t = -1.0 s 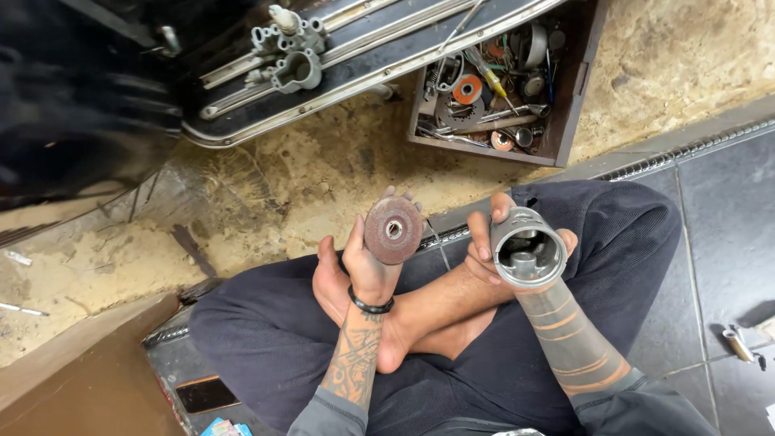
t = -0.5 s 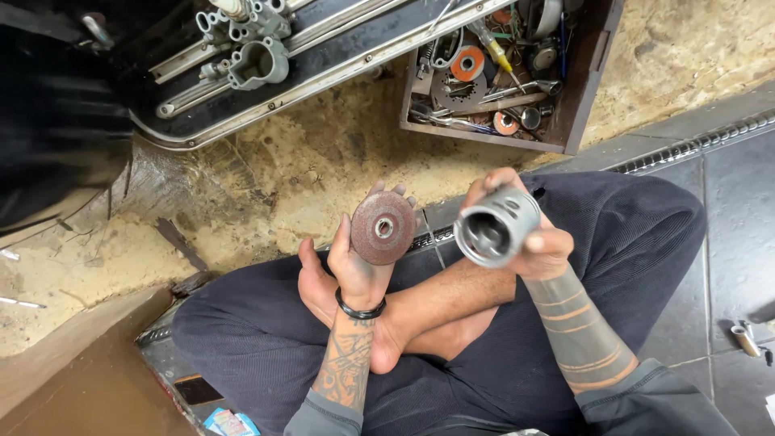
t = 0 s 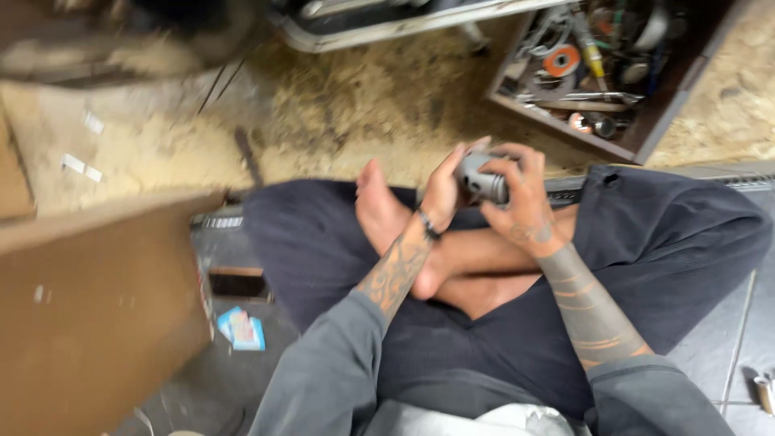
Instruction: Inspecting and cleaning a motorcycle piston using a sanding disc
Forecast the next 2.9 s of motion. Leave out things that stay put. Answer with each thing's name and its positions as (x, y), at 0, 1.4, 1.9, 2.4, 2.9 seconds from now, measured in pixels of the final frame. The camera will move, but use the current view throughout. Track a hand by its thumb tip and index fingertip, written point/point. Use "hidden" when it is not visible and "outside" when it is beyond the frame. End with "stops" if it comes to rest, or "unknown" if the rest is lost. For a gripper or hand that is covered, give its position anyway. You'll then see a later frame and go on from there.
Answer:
reddish-brown sanding disc: hidden (485, 189) (468, 185) (461, 185) (460, 176)
silver metal piston: (483, 178) (515, 196) (505, 186) (499, 187) (476, 217)
left hand: (465, 147)/(489, 137) (480, 155)/(510, 158) (460, 154)/(485, 147) (454, 157)/(479, 145) (444, 159)/(476, 152)
right hand: (489, 202)/(483, 169) (513, 201)/(523, 161) (504, 195)/(529, 154) (487, 193)/(512, 160) (466, 228)/(480, 193)

